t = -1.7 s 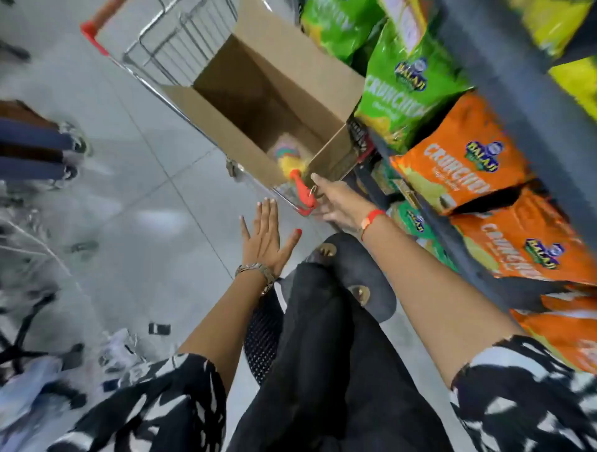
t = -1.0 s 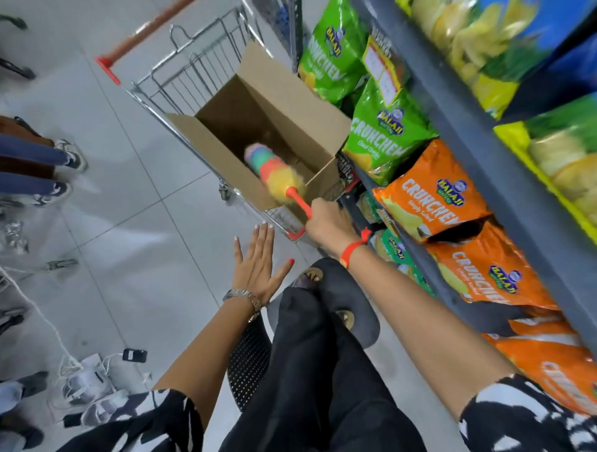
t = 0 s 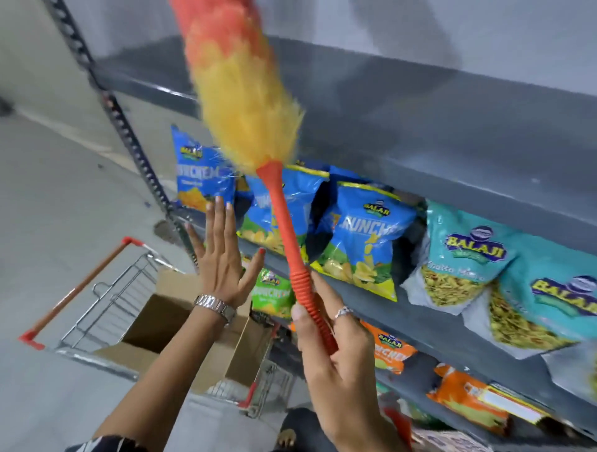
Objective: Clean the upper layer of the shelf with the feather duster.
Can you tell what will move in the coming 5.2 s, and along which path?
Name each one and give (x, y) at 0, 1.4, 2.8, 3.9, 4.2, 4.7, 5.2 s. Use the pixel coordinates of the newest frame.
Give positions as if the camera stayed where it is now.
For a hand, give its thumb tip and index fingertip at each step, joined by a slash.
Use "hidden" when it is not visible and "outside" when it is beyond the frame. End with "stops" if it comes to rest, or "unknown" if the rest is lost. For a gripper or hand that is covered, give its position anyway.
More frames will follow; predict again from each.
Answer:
rainbow feather duster with red handle: (244, 107) outside (296, 65) (403, 48) (362, 30) (312, 68) (365, 37)
left hand: (263, 241)/(228, 200) (345, 162)/(322, 112) (313, 144)/(283, 92) (355, 127)/(338, 83) (346, 125)/(323, 75) (319, 122)/(295, 79) (324, 117)/(296, 75)
right hand: (293, 310)/(300, 261) (588, 318)/outside (411, 162)/(403, 157) (500, 83)/(497, 79) (461, 68)/(454, 74) (411, 85)/(423, 104) (451, 73)/(457, 93)

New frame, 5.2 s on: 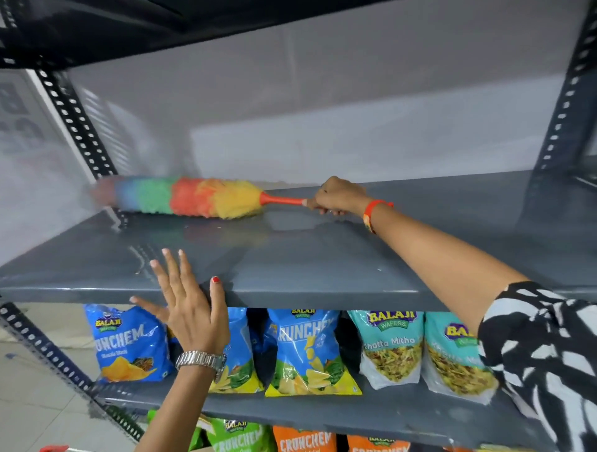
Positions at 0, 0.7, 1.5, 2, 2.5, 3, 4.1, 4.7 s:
rainbow feather duster with red handle: (231, 199) (344, 234) (377, 178) (290, 234) (282, 189) (170, 237) (271, 222) (476, 236)
left hand: (211, 273)/(179, 247) (381, 280)/(356, 233) (400, 273)/(369, 236) (339, 273)/(313, 234) (338, 269)/(318, 235) (240, 272)/(221, 246) (324, 293)/(305, 252) (438, 305)/(418, 248)
right hand: (303, 203)/(315, 212) (442, 222)/(476, 232) (454, 171)/(472, 175) (374, 213)/(392, 223) (336, 182)/(362, 186) (244, 221)/(275, 224) (348, 201)/(378, 213) outside

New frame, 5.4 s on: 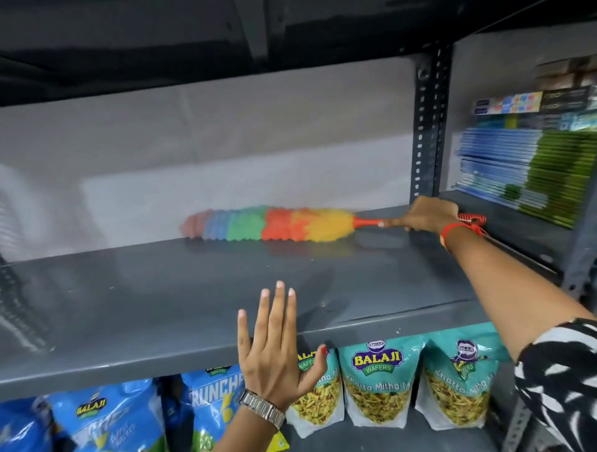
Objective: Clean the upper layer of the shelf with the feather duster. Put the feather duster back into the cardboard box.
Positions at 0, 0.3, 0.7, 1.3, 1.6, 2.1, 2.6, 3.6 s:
rainbow feather duster with red handle: (321, 225) (265, 226) (131, 299) (113, 256) (45, 299) (82, 260) outside outside
left hand: (319, 331)/(285, 287) (307, 329)/(277, 284) (198, 318)/(168, 286) (161, 330)/(131, 290) (91, 340)/(68, 308) (94, 343)/(68, 309) outside outside
right hand: (373, 222)/(406, 234) (329, 218)/(355, 232) (217, 274)/(257, 274) (181, 248)/(219, 244) (136, 278)/(178, 272) (152, 251)/(188, 249) (8, 360)/(83, 319) outside

